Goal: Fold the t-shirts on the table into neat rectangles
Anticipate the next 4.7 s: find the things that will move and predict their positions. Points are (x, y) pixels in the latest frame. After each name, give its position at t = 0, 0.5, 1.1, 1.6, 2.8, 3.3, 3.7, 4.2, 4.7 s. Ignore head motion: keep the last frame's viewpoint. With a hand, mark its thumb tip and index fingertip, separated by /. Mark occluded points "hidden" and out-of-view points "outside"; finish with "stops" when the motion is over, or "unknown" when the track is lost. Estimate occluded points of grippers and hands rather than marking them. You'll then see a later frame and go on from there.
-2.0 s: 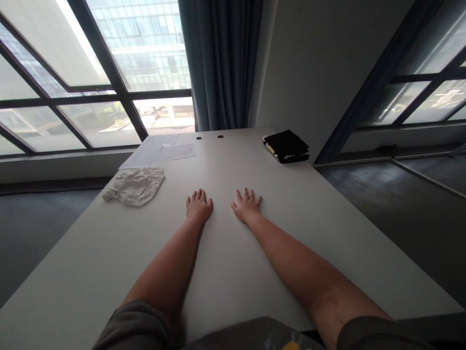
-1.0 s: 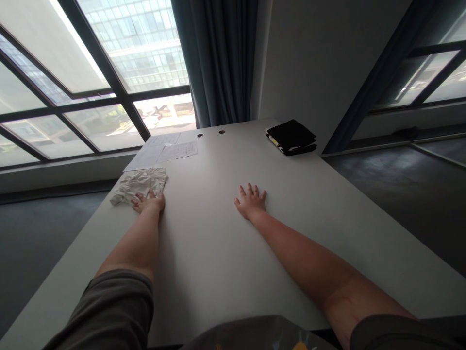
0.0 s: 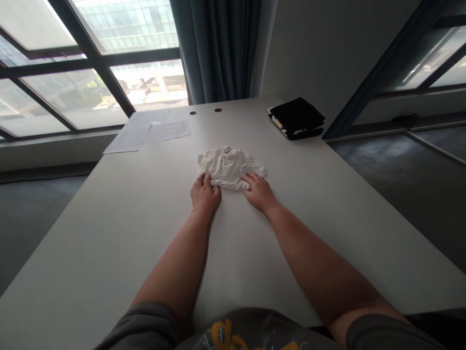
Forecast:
white t-shirt: (229, 168) (230, 180) (234, 185) (230, 180) (229, 183) (226, 185) (225, 184) (222, 179) (241, 231)
left hand: (217, 187)/(212, 177) (206, 173)/(211, 179) (220, 182)/(204, 161) (204, 180)/(199, 164) (227, 189)/(230, 181) unknown
right hand: (245, 187)/(242, 178) (248, 177)/(247, 181) (273, 164)/(273, 155) (241, 197)/(236, 193) (255, 188)/(243, 179) (261, 170)/(261, 169) (251, 189)/(247, 170) (250, 184)/(246, 179) (277, 179)/(265, 164)

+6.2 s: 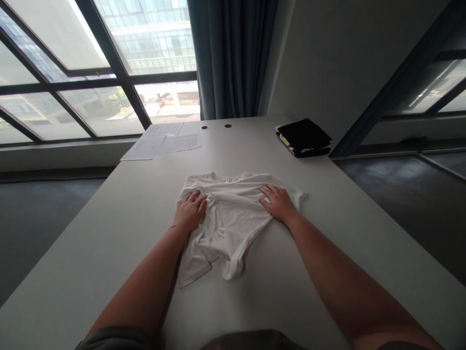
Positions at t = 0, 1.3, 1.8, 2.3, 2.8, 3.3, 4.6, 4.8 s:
white t-shirt: (230, 219) (228, 211) (229, 211) (226, 226) (230, 233) (230, 239) (231, 249) (233, 237)
left hand: (205, 202)/(207, 196) (199, 185)/(200, 180) (206, 257)/(215, 240) (167, 283)/(175, 282) (169, 322)/(181, 310) (161, 325)/(161, 330) (209, 213)/(209, 206) (214, 177)/(212, 173)
right hand: (261, 198)/(260, 189) (270, 181)/(268, 176) (250, 282)/(241, 264) (294, 286)/(295, 292) (292, 317)/(298, 313) (327, 330)/(319, 334) (245, 209)/(245, 196) (242, 177)/(244, 171)

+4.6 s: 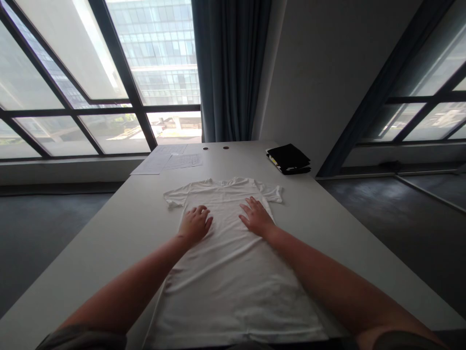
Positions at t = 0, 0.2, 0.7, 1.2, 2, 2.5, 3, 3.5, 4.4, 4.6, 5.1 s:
white t-shirt: (229, 251) (231, 244) (233, 239) (235, 235) (226, 239) stops
left hand: (211, 218)/(210, 213) (215, 189)/(212, 186) (213, 186)/(209, 181) (213, 186)/(210, 181) unknown
right hand: (240, 216)/(241, 205) (238, 190)/(240, 185) (242, 186)/(245, 180) (266, 182)/(266, 182) (283, 185)/(283, 181) (275, 185)/(274, 183) (244, 205)/(241, 194) (254, 198)/(249, 191) (260, 202)/(254, 201) (266, 207)/(261, 206) (267, 208)/(263, 208)

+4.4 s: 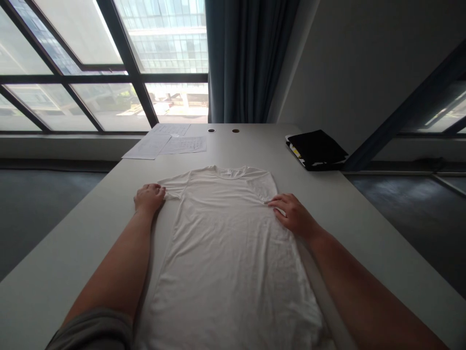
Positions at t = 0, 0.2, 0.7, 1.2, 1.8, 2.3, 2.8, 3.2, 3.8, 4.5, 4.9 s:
white t-shirt: (228, 248) (229, 248) (228, 246) (228, 247) (228, 248) (232, 246) (232, 246) (232, 245) (229, 246) (238, 245) (239, 247)
left hand: (165, 190)/(159, 187) (171, 191)/(161, 185) (165, 188)/(162, 189) (170, 192)/(167, 188) (170, 188)/(164, 174) (203, 198)/(205, 180) (202, 197)/(206, 192) (202, 199)/(202, 195) (185, 185)/(188, 188) (214, 186)/(210, 180) (213, 181)/(210, 174)
right hand: (276, 209)/(268, 206) (283, 218)/(277, 214) (285, 218)/(279, 216) (284, 218)/(279, 215) (283, 217)/(278, 215) (283, 217)/(277, 215) (280, 219)/(275, 216) stops

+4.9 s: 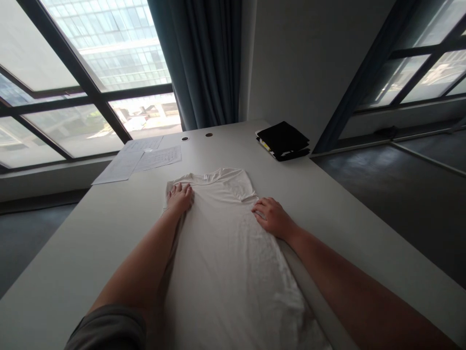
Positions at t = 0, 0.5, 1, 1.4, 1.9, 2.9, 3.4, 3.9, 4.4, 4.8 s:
white t-shirt: (224, 251) (221, 248) (220, 251) (219, 254) (225, 251) (223, 256) (220, 256) (218, 256) (216, 268) (211, 282)
left hand: (191, 190)/(188, 184) (191, 190)/(193, 189) (183, 197)/(183, 189) (185, 206)/(184, 196) (200, 192)/(194, 184) (185, 215)/(180, 204) (176, 228)/(172, 213) (173, 252)/(176, 234) (161, 325)/(163, 293) outside
right hand: (255, 214)/(251, 212) (242, 202)/(238, 200) (242, 200)/(239, 199) (243, 202)/(240, 203) (241, 203)/(236, 193) (240, 202)/(237, 191) (239, 199)/(236, 188) (249, 216)/(242, 204) (274, 293)/(260, 269) (264, 282)/(256, 270)

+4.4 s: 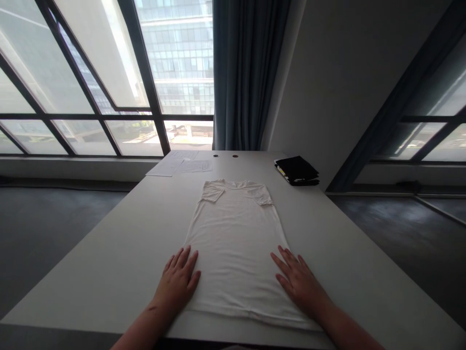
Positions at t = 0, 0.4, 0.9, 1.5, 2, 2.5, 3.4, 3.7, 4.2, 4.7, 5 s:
white t-shirt: (237, 245) (234, 249) (226, 243) (219, 240) (236, 244) (241, 239) (248, 239) (249, 240) (250, 236) (234, 241) (232, 239)
left hand: (195, 271)/(197, 253) (175, 274)/(175, 278) (176, 274)/(175, 273) (165, 286)/(164, 291) (184, 294)/(185, 293) (224, 288)/(230, 267) (258, 286)/(263, 277) (291, 298)/(299, 298) (297, 309)/(300, 302) (228, 312)/(237, 296) (226, 315)/(234, 296)
right hand: (279, 274)/(270, 255) (273, 259)/(267, 253) (207, 197)/(208, 198) (203, 185)/(203, 184) (227, 179)/(227, 181) (230, 190)/(233, 185) (266, 188)/(265, 185) (263, 190)/(260, 189) unknown

